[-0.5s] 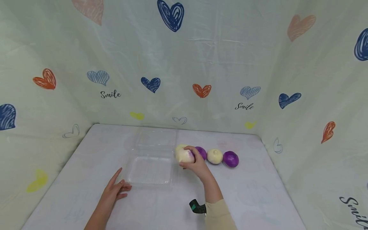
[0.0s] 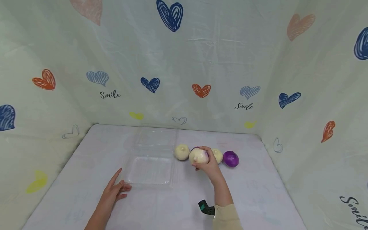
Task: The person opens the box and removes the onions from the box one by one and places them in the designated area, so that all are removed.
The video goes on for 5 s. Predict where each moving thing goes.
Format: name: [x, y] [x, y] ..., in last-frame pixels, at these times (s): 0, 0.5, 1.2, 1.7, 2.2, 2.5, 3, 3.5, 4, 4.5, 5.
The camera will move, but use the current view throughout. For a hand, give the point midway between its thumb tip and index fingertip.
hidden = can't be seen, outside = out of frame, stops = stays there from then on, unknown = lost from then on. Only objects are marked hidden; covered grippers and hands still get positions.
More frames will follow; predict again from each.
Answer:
white and purple onion: [199, 157] [210, 159] [224, 162] [232, 163] [241, 161] [243, 159] [246, 157] [247, 157] [249, 160] stops
right hand: [195, 157] [207, 157] [222, 159] [233, 162] [243, 160] [245, 159] [249, 156] [249, 157] stops

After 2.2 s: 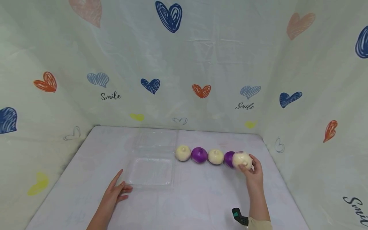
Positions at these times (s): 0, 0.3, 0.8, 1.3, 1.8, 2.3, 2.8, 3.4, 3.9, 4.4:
white and purple onion: [242, 161] [244, 159] [247, 158] [249, 158] [250, 160] stops
right hand: [244, 161] [246, 159] [250, 156] [250, 158] [252, 159] [253, 160] [252, 159] stops

